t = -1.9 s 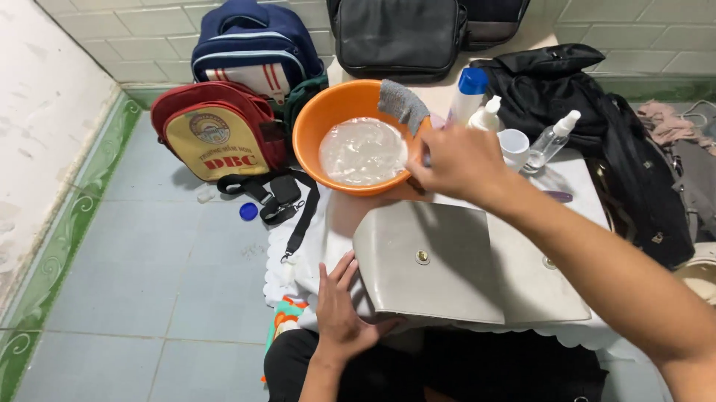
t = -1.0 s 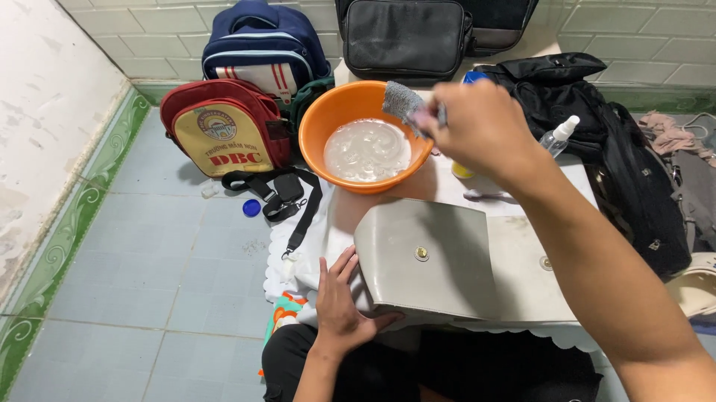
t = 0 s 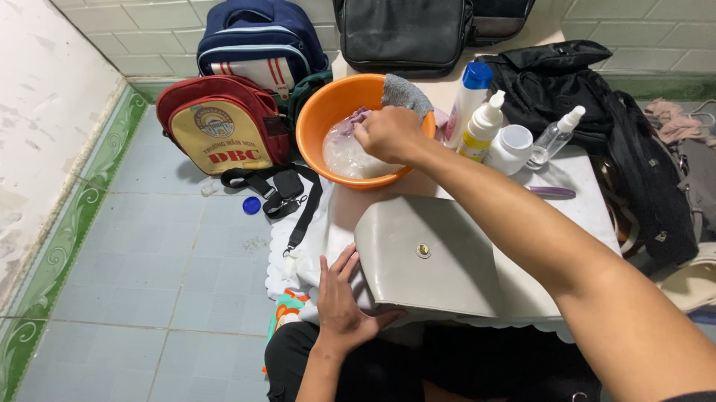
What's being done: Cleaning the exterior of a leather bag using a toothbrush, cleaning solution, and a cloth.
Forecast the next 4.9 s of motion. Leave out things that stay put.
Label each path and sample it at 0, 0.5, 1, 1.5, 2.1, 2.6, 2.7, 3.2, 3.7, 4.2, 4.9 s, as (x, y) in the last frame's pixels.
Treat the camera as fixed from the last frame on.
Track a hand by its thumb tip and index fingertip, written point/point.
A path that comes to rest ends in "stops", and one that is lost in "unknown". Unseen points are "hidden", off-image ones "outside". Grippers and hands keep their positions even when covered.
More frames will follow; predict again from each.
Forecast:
grey leather bag: (436, 258) (436, 258) (460, 264) (482, 268) (479, 267) (479, 268) (480, 268) (483, 270) (479, 270) (484, 271) (488, 276)
grey and pink cloth: (365, 128) (364, 130) (417, 194) (388, 245) (427, 282) (417, 279) (431, 279) (453, 263) (462, 247) (452, 240) (439, 222)
left hand: (407, 310)/(359, 252) (409, 317)/(359, 254) (388, 298)/(350, 233) (388, 292)/(357, 240) (391, 292)/(354, 241) (387, 291)/(356, 240) stops
right hand: (359, 126)/(378, 142) (367, 146)/(364, 130) (425, 201)/(413, 181) (398, 246)/(386, 240) (445, 308)/(428, 294) (418, 298)/(408, 294) (439, 299)/(429, 294) (456, 279)/(440, 271) (468, 262)/(455, 252) (463, 253)/(452, 248) (447, 228)/(439, 227)

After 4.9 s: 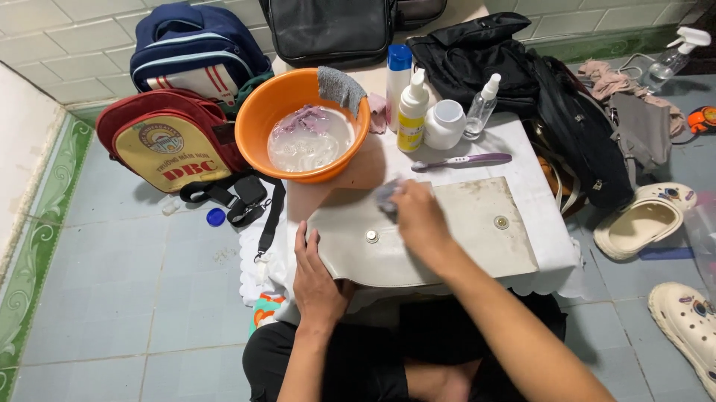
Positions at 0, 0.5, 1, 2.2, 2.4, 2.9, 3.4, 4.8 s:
grey and pink cloth: (388, 198) (423, 209) (420, 253) (389, 230) (387, 260) (377, 216) (370, 251) (396, 272)
right hand: (395, 203)/(389, 203) (425, 226)/(421, 223) (429, 279)/(421, 280) (397, 244)/(391, 245) (416, 285)/(395, 277) (380, 232)/(377, 236) (388, 268)/(369, 267) (429, 290)/(406, 282)

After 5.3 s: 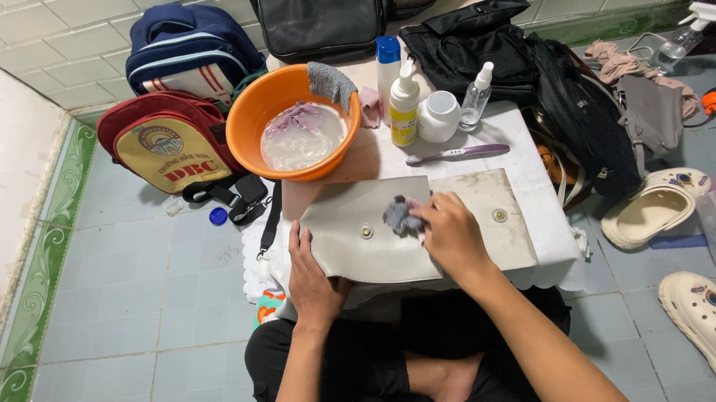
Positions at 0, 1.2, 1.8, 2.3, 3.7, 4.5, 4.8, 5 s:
grey leather bag: (415, 227) (407, 225) (408, 226) (407, 224) (371, 237) (368, 236) stops
grey and pink cloth: (404, 217) (551, 332) (540, 304) (526, 322) (504, 291) (500, 292) (501, 291) (490, 291)
left hand: (346, 268)/(306, 227) (343, 268)/(304, 228) (351, 264)/(306, 231) (342, 264)/(305, 229) (278, 290)/(249, 274) (289, 305)/(241, 289) (287, 305)/(244, 284) (289, 305)/(249, 286)
right hand: (429, 221)/(414, 217) (572, 310)/(542, 301) (539, 285)/(528, 273) (510, 303)/(503, 302) (490, 277)/(495, 251) (488, 282)/(491, 251) (487, 284)/(495, 249) (476, 280)/(488, 245)

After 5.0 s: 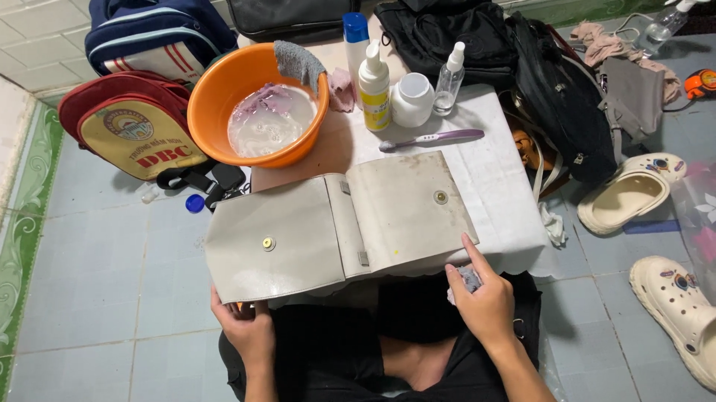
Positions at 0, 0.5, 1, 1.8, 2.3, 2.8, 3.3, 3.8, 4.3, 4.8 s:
grey leather bag: (340, 228) (342, 230) (340, 231) (326, 236) (324, 237) (324, 231) (321, 232) (294, 235) (336, 227) (352, 225)
grey and pink cloth: (464, 283) (408, 294) (395, 297) (364, 293) hidden hidden hidden hidden hidden hidden
left hand: (263, 300)/(221, 281) (266, 302)/(224, 284) (266, 298)/(237, 285) (272, 300)/(248, 288) (273, 300)/(247, 286) (272, 300)/(246, 286) (271, 299)/(244, 285) (271, 311)/(211, 276) (314, 292)/(265, 265) (293, 239)/(307, 213)
right hand: (451, 272)/(464, 236) (391, 294)/(385, 260) (379, 282)/(379, 284) (368, 292)/(370, 282) (367, 288)/(376, 286) (353, 280)/(354, 253) (353, 275)/(352, 253) (381, 264)/(335, 241) (437, 248)/(399, 239) (437, 242)/(415, 231)

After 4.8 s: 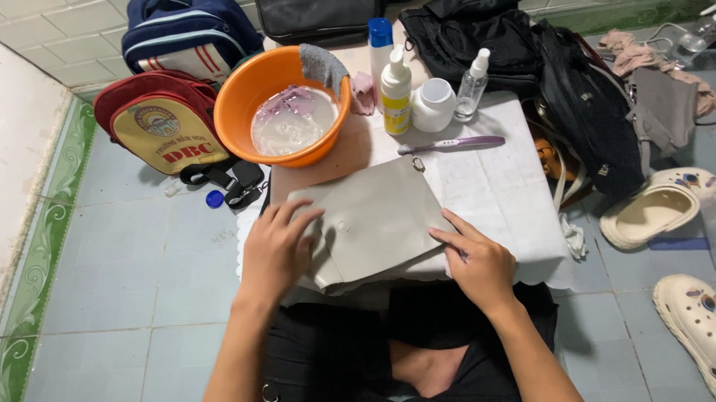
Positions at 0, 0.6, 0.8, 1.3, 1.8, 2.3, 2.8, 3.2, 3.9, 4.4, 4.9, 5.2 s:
grey leather bag: (367, 223) (363, 238) (359, 238) (357, 245) (358, 241) (359, 242) (359, 242) (357, 244) (372, 240) (376, 247) stops
grey and pink cloth: hidden (472, 245) (484, 213) (383, 182) (413, 186) (394, 166) (395, 179) (421, 193) (468, 197) (436, 186) (435, 201) (436, 206)
left hand: (308, 235)/(323, 210) (362, 181)/(358, 181) (366, 180)/(367, 174) (367, 182)/(365, 165) (365, 183)/(348, 171) (365, 179)/(353, 164) (368, 183)/(356, 169) (371, 185)/(355, 167) (405, 185)/(407, 149) (421, 179)/(426, 168) (421, 174)/(413, 172) (416, 164)/(406, 165)
right hand: (452, 245)/(430, 232) (453, 247)/(454, 208) (478, 226)/(494, 180) (377, 193)/(370, 166) (399, 199)/(394, 184) (398, 164)/(377, 144) (380, 196)/(374, 170) (405, 207)/(400, 184) (461, 195)/(475, 177) (432, 178)/(444, 155) (428, 195)/(447, 181) (428, 198)/(448, 184)

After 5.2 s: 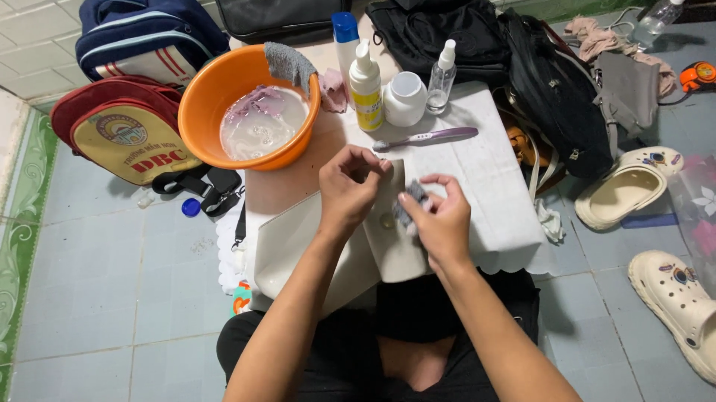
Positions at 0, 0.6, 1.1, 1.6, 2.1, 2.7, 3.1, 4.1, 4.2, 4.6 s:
grey leather bag: (356, 246) (358, 247) (344, 239) (346, 236) (340, 232) (345, 236) (342, 241) (372, 239) (374, 234) (375, 228)
grey and pink cloth: (412, 204) (410, 181) (439, 240) (448, 217) (452, 215) (455, 214) (448, 276) (426, 304) (430, 296) (438, 292)
left hand: (389, 164)/(379, 165) (394, 168)/(379, 179) (353, 157)/(331, 166) (288, 229)/(287, 218) (338, 297)/(345, 261) (350, 328)/(328, 266) (279, 323)/(262, 221) (370, 320)/(316, 270) (373, 305)/(318, 267) (375, 287)/(323, 265)
right hand: (403, 197)/(423, 181) (404, 175)/(421, 163) (431, 231)/(450, 223) (426, 217)/(440, 209) (431, 217)/(436, 215) (435, 220)/(437, 217) (415, 282)/(425, 275) (392, 308)/(402, 279) (397, 300)/(410, 271) (407, 283)/(414, 278)

